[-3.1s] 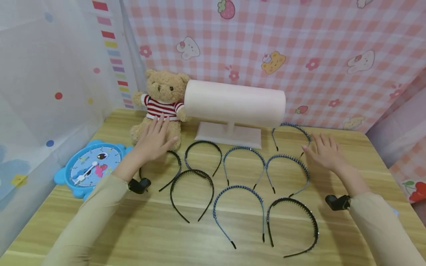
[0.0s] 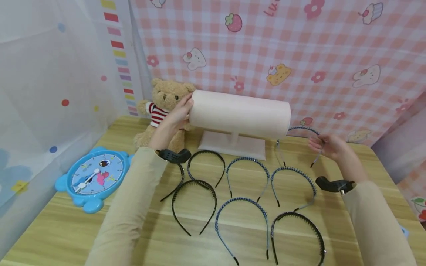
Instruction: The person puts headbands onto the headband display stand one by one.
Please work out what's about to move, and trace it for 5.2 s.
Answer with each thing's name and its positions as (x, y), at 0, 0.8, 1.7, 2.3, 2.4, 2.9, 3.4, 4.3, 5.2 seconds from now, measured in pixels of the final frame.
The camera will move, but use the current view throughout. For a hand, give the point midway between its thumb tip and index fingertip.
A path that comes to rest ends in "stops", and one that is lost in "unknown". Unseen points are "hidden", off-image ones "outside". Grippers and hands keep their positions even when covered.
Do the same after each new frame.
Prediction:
blue toothed headband: (300, 141) (295, 124) (282, 117) (280, 118) (276, 118) (249, 116) (224, 112) (201, 109) (201, 109)
right hand: (309, 134) (286, 121) (279, 117) (270, 113) (268, 113) (244, 113) (219, 109) (208, 106) (295, 137)

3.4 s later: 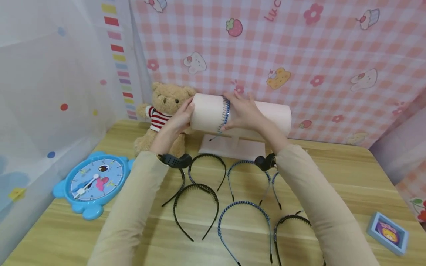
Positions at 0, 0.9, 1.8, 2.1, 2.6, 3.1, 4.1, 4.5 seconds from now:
blue toothed headband: (225, 115) (202, 112) stops
blue toothed headband: (276, 186) (276, 186) (276, 186) (276, 186) (299, 188) (301, 183) (305, 151) (304, 142)
right hand: (220, 112) (209, 110) (295, 140) (298, 160) (303, 181) (306, 171) (303, 145) (298, 142)

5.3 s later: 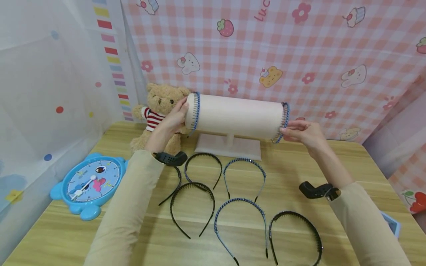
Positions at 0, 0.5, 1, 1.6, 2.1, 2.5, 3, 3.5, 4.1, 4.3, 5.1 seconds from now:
blue toothed headband: (285, 123) (280, 120) (281, 120) (280, 120) (262, 119) (248, 118) (241, 116) (238, 116) (226, 115) (219, 114) (206, 113)
right hand: (278, 127) (277, 128) (279, 111) (274, 113) (256, 113) (242, 111) (236, 108) (234, 106) (223, 106) (215, 107) (202, 107)

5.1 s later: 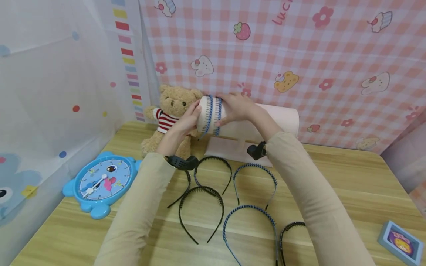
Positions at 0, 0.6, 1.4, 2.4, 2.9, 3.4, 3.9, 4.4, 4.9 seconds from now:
blue toothed headband: (255, 182) (255, 182) (255, 182) (258, 183) (269, 174) (290, 170) (292, 157) (298, 134) (287, 125)
right hand: (215, 110) (231, 111) (295, 133) (269, 174) (282, 165) (303, 166) (295, 153) (291, 136) (283, 138)

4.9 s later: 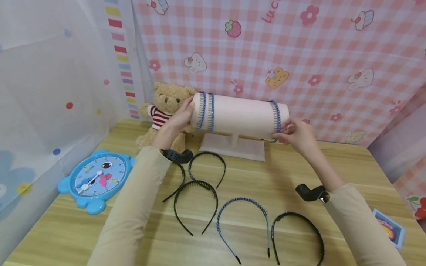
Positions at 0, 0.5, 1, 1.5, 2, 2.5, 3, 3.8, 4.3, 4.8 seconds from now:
blue toothed headband: (276, 120) (277, 119) (273, 119) (253, 117) (242, 116) (242, 116) (236, 114) hidden hidden (223, 114)
right hand: (274, 133) (276, 115) (265, 118) (247, 116) (238, 113) (237, 113) (232, 110) unknown

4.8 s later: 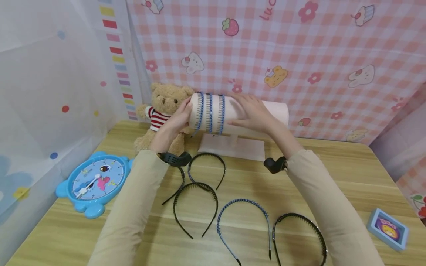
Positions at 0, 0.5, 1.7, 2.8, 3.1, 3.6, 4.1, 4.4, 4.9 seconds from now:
black headband with blue rhinestones: (207, 168) (207, 168) (207, 168) (217, 156) (211, 155) (207, 159) (231, 159) (255, 160) (279, 148)
right hand: (227, 109) (233, 119) (222, 164) (225, 158) (223, 168) (222, 174) (241, 163) (262, 158) (285, 141)

